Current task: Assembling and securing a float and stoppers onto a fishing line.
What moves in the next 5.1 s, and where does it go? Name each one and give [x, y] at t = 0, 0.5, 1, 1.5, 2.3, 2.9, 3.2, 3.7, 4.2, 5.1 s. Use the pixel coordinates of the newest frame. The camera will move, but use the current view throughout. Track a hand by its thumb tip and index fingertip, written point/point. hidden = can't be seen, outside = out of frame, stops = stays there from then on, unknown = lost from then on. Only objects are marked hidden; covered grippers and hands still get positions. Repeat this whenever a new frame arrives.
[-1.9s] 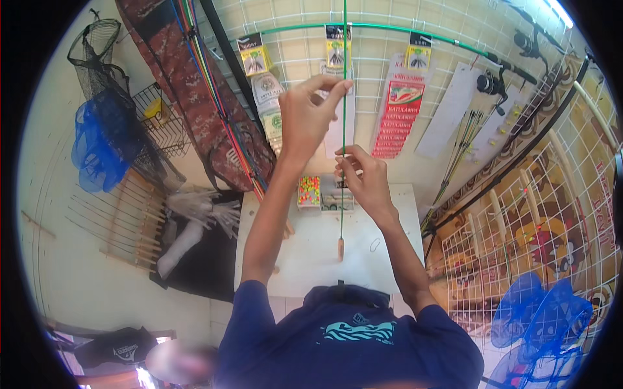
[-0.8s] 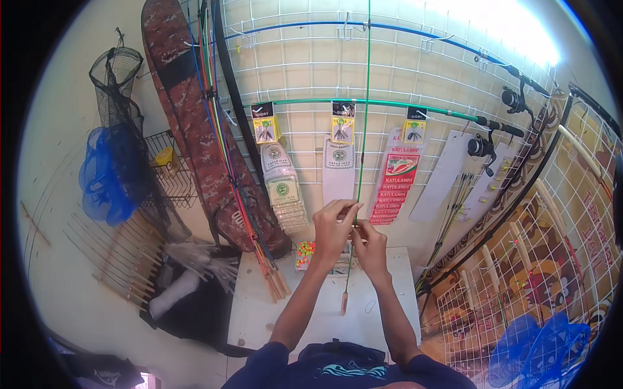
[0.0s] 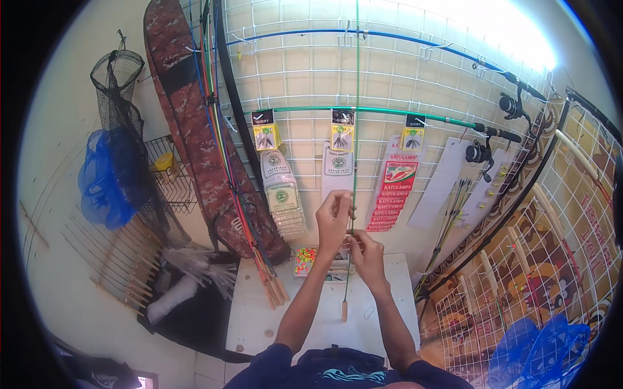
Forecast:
green fishing rod with wooden handle: [354, 170] [361, 171] [361, 172] [357, 195] [357, 199] [351, 205] [354, 211] [353, 225] [357, 242] [352, 250]
small wooden line spool: [269, 333] [269, 333] [269, 333] [269, 333] [269, 333] [269, 333] [269, 333] [269, 333] [280, 327] [307, 314]
left hand: [348, 196]/[351, 193] [351, 212]/[352, 220] [352, 228]/[355, 240] [352, 245]/[355, 252] [337, 249]/[346, 252] [339, 250]/[344, 253] [337, 247]/[345, 254] [317, 273]/[318, 265] [279, 329]/[270, 318] [305, 319]/[303, 306]
right hand: [351, 240]/[347, 233] [355, 239]/[353, 232] [355, 241]/[354, 234] [356, 253]/[355, 240] [353, 264]/[350, 256] [350, 265]/[349, 258] [348, 266]/[347, 258] [350, 281]/[348, 278] [353, 293]/[351, 290] [338, 310]/[338, 291]

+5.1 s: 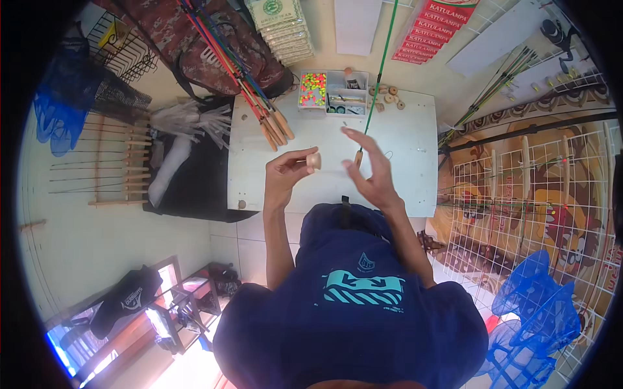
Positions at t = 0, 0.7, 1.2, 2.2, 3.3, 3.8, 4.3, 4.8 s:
small wooden line spool: [313, 161] [326, 162] [327, 159] [327, 157] [335, 166] [326, 160] stops
left hand: [311, 168]/[309, 150] [327, 174]/[312, 131] [327, 176]/[317, 140] [329, 176]/[317, 143] [334, 182]/[324, 150] [325, 180]/[316, 153] stops
right hand: [354, 159]/[356, 134] [419, 139]/[416, 135] [426, 144]/[429, 136] [424, 142]/[422, 143] [355, 174]/[352, 168] [471, 143]/[459, 143] [461, 143]/[471, 135] [342, 189]/[339, 188]

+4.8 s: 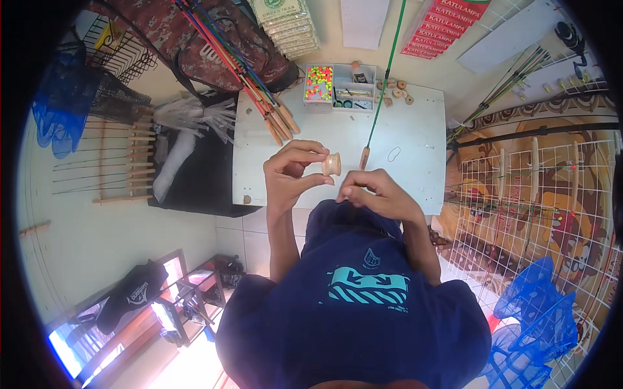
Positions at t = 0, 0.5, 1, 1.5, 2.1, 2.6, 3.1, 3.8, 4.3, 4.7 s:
small wooden line spool: [331, 164] [305, 158] [243, 158] [338, 162] [311, 158] [328, 159] [321, 160] [318, 158] [318, 159] [324, 160]
left hand: [331, 184]/[322, 158] [307, 175]/[292, 152] [252, 175]/[228, 155] [335, 181]/[327, 153] [314, 175]/[301, 151] [327, 178]/[317, 152] [322, 178]/[311, 154] [323, 178]/[313, 153] [322, 177]/[313, 152] [329, 179]/[321, 153]
right hand: [348, 190]/[345, 188] [487, 138]/[476, 140] [487, 147]/[486, 144] [348, 178]/[337, 154] [486, 138]/[480, 142] [433, 134]/[443, 108] [379, 166]/[373, 183] [449, 138]/[438, 139] [506, 152]/[499, 149] [453, 137]/[466, 123]

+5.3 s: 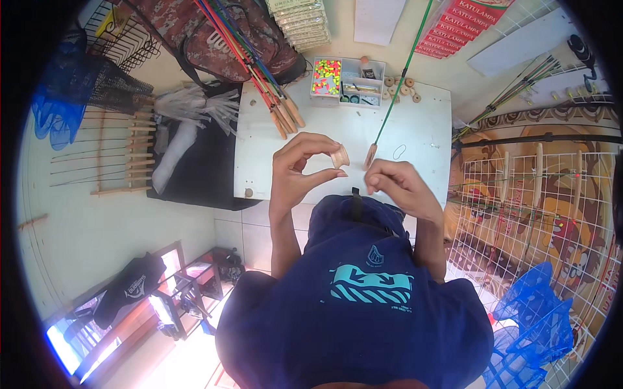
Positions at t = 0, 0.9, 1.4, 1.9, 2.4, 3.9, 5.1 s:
small wooden line spool: [339, 157] [342, 158] [346, 155] [362, 155] [362, 152] [363, 158] [370, 153]
left hand: [342, 176]/[338, 148] [344, 179]/[340, 150] [350, 175]/[341, 140] [363, 173]/[355, 144] [357, 145]/[353, 126] [352, 156]/[357, 142] [362, 147]/[358, 144]
right hand: [372, 176]/[371, 188] [460, 145]/[451, 157] [444, 150]/[440, 141] [357, 170]/[361, 141] [357, 164]/[366, 137] [379, 171]/[378, 167] [374, 169]/[377, 164]

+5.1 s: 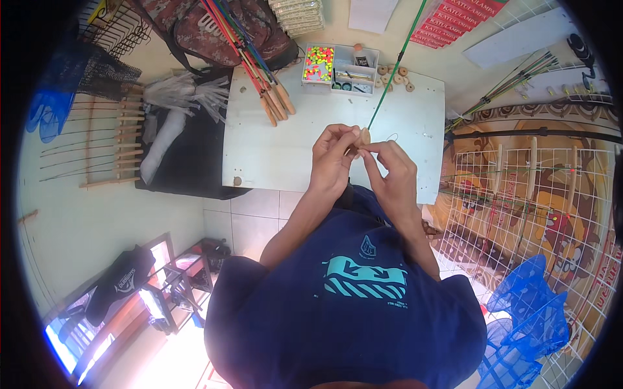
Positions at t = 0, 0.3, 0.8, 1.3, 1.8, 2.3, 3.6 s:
small wooden line spool: [362, 139] [367, 140] [376, 158] [373, 157] [370, 148] [377, 152] [373, 165]
left hand: [354, 134]/[349, 131] [359, 133]/[354, 130] [377, 157]/[369, 141] [374, 155]/[370, 145] [365, 140]/[364, 136] [376, 147]/[372, 139] [369, 156]/[370, 157]
right hand: [365, 155]/[368, 150] [368, 162]/[369, 160] [378, 147]/[378, 150] [377, 146]/[381, 145] [372, 160]/[375, 161] [377, 170]/[374, 172] [380, 152]/[380, 155]

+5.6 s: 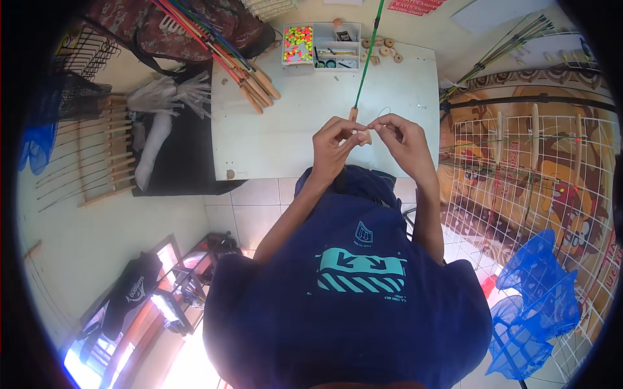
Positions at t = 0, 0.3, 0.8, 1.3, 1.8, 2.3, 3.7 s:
left hand: [365, 135]/[364, 128] [365, 141]/[362, 129] [368, 145]/[364, 131] [371, 156]/[368, 133] [372, 156]/[373, 140] [370, 155]/[371, 138] [372, 154]/[369, 131]
right hand: [378, 129]/[374, 127] [370, 145]/[375, 133] [371, 144]/[375, 133] [377, 141]/[382, 139] [376, 144]/[385, 144] [378, 145]/[384, 145] [375, 155]/[371, 159]

